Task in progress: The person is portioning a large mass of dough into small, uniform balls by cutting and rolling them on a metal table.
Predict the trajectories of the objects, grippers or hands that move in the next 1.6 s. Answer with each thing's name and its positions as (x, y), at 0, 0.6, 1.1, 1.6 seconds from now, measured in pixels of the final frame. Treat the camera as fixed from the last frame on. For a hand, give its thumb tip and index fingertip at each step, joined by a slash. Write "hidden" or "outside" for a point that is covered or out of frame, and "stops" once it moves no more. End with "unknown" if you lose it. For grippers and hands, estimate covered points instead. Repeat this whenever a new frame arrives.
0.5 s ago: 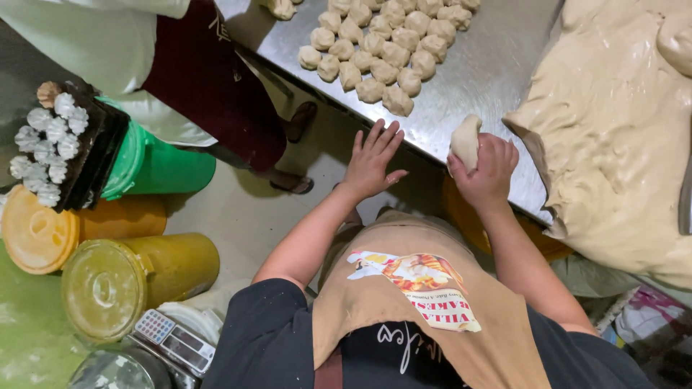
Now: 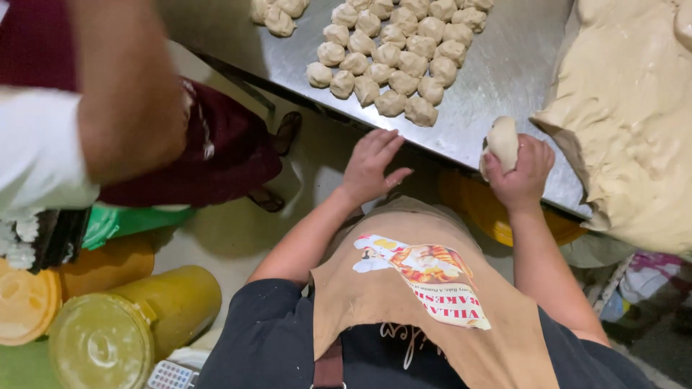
left hand: (413, 174)/(404, 137) (339, 109)/(304, 71) (387, 111)/(365, 78) (419, 128)/(397, 94)

